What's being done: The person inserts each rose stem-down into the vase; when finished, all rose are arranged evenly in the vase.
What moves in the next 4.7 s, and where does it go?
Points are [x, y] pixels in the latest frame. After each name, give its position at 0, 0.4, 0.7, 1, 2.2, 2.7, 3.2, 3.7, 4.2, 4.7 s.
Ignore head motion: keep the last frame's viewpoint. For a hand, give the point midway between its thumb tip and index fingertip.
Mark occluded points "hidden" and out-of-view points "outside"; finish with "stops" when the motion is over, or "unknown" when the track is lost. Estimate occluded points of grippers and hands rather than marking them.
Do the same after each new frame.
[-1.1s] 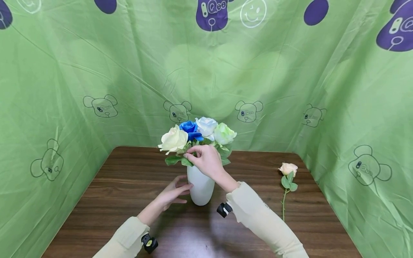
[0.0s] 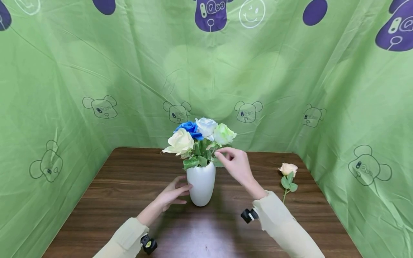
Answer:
peach rose: [287, 181] [287, 181] [287, 181] [287, 181] [287, 181] [284, 181] [275, 178] [265, 174] [268, 160] [267, 151]
right hand: [215, 154] [245, 160] [262, 167] [275, 173] [286, 196] [281, 199] unknown

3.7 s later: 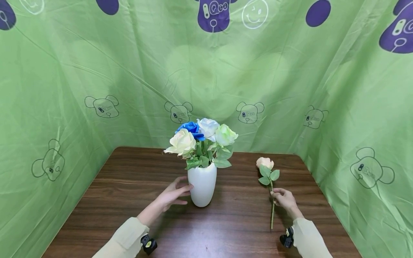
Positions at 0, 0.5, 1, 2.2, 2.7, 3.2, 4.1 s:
peach rose: [268, 176] [270, 162] [271, 153] [272, 122] [234, 115] [219, 119] [204, 136]
right hand: [272, 193] [270, 182] [266, 174] [251, 140] [225, 141] [213, 147] [205, 151]

